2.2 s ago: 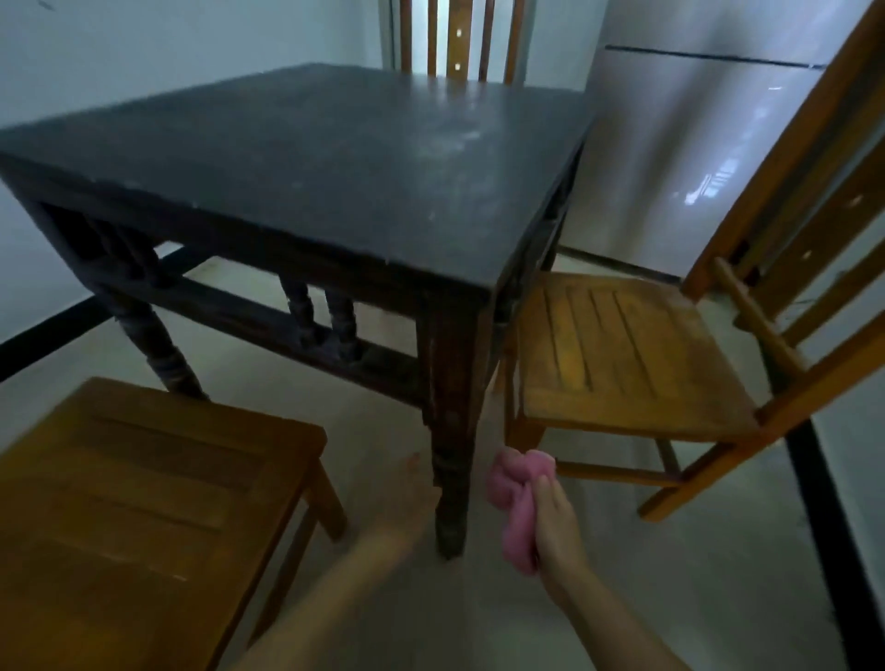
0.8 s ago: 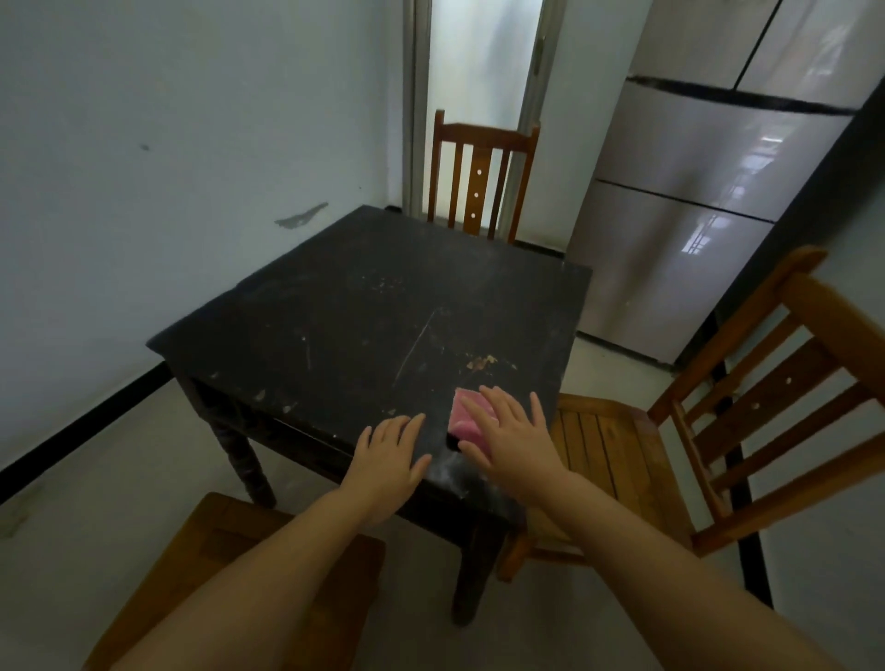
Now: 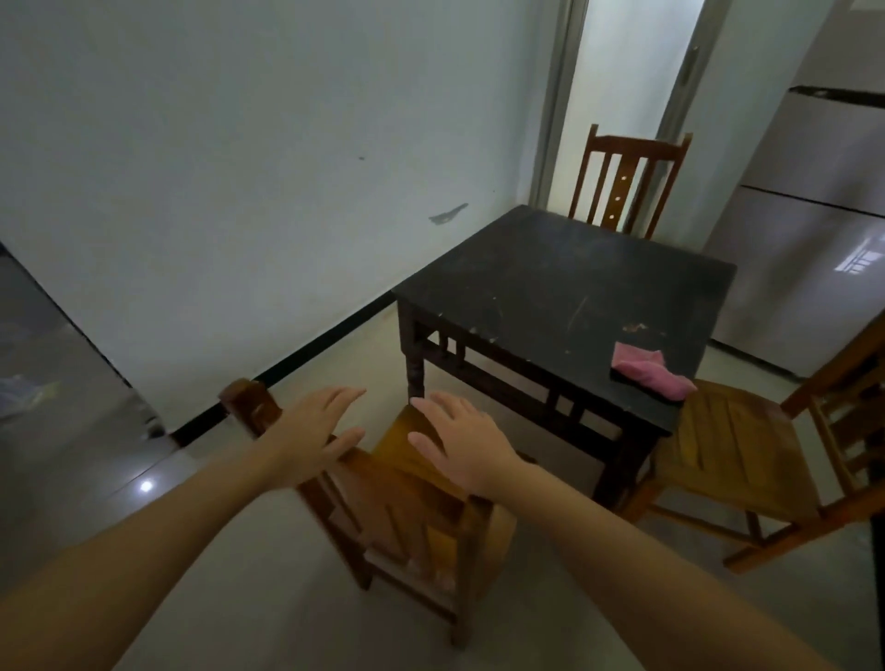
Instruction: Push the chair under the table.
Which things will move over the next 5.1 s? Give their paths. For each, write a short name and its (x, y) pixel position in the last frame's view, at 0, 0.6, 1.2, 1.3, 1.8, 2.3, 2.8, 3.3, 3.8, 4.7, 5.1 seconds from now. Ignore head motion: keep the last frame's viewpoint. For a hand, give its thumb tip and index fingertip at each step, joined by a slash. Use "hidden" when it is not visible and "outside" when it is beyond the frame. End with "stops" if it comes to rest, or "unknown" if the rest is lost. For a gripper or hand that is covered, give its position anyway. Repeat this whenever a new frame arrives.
wooden slat-back chair: (401, 505) (394, 516) (425, 452) (431, 439) (454, 403) (539, 216) stops
left hand: (371, 428)/(365, 386) (322, 460)/(324, 434) (374, 380)/(375, 363) (387, 365)/(386, 349) (425, 318)/(425, 305) (424, 284)/(435, 270) (277, 215)/(286, 214) (286, 209)/(298, 201) (348, 179)/(351, 170) (474, 134)/(480, 130) (528, 126)/(534, 123)
right hand: (412, 427)/(413, 392) (362, 486)/(393, 477) (402, 402)/(431, 398) (415, 386)/(442, 381) (449, 338)/(475, 335) (439, 286)/(462, 277) (299, 221)/(313, 198) (317, 224)/(331, 211) (369, 190)/(380, 182) (491, 148)/(502, 143) (549, 131)/(561, 127)

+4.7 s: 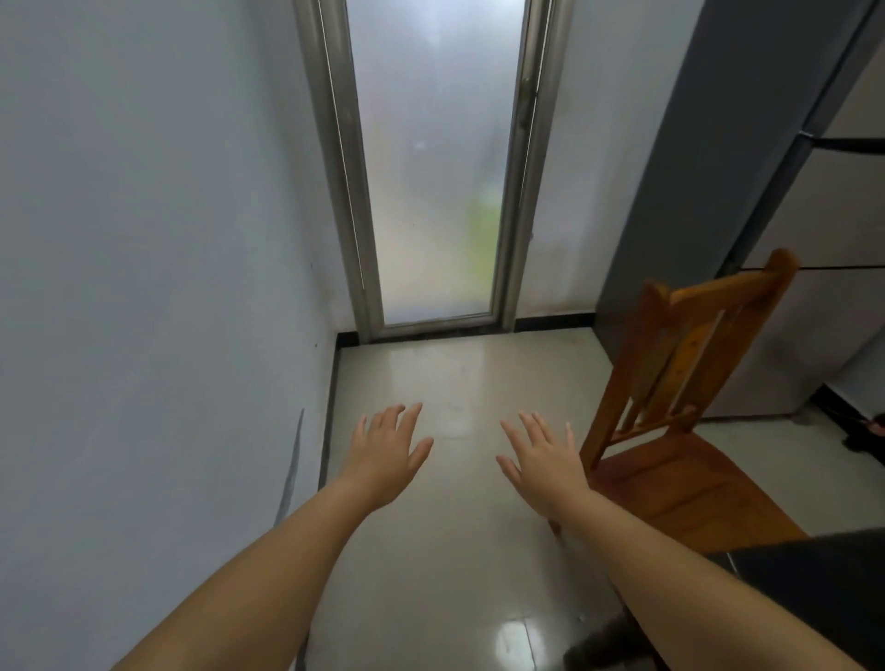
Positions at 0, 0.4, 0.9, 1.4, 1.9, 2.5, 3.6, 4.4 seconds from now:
wooden slat-back chair: (678, 422) (678, 422) (678, 422) (677, 405) (673, 423) (717, 467) (745, 486) (745, 486)
left hand: (426, 434)/(416, 398) (460, 300)/(456, 282) (582, 241)/(597, 225) (709, 269)/(752, 261) (717, 292)/(747, 300) (783, 324)/(817, 341) outside outside
right hand: (500, 450)/(504, 412) (525, 304)/(536, 284) (636, 246)/(667, 228) (705, 299)/(743, 298) (699, 288)/(690, 308) (759, 325)/(746, 346) outside outside

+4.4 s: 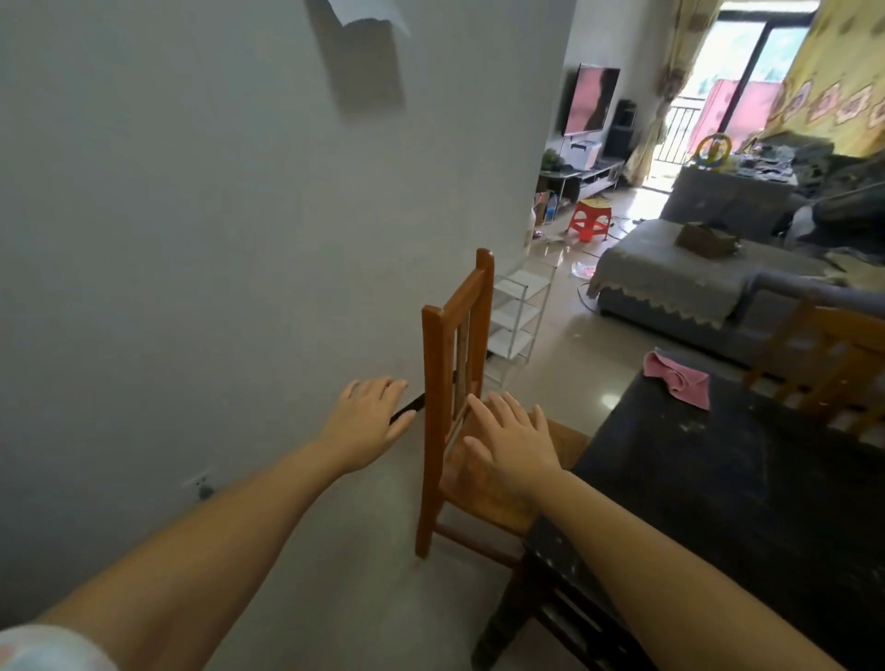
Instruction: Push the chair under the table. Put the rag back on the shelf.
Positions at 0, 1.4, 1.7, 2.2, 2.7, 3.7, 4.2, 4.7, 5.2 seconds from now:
pink rag: (678, 378) (678, 378) (678, 378) (678, 378) (678, 378) (678, 378) (678, 378) (678, 376) (684, 395)
wooden slat-back chair: (467, 415) (475, 395) (491, 407) (533, 429) (526, 449) (545, 479) (534, 472) stops
left hand: (418, 408)/(406, 381) (462, 305)/(475, 295) (481, 311)/(500, 305) (531, 319)/(550, 317) (531, 306)/(555, 323) (549, 312)/(571, 326) (641, 291)/(656, 297) (660, 344)/(680, 353) (660, 343)/(673, 357)
right hand: (465, 431)/(470, 389) (449, 315)/(460, 312) (466, 320)/(477, 320) (515, 327)/(532, 331) (526, 303)/(537, 335) (543, 316)/(549, 338) (634, 306)/(659, 322) (669, 347)/(704, 363) (683, 370)/(703, 379)

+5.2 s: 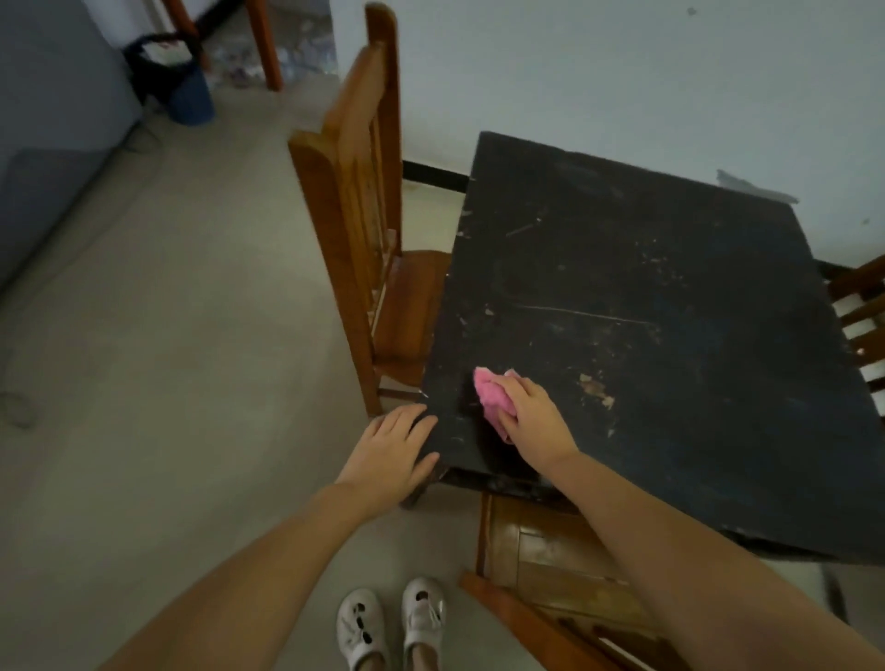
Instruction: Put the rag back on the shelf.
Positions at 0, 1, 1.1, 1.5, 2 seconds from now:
pink rag: (494, 397) outside outside outside outside
left hand: (437, 449)/(429, 418) outside outside outside outside
right hand: (495, 403)/(492, 371) outside outside outside outside

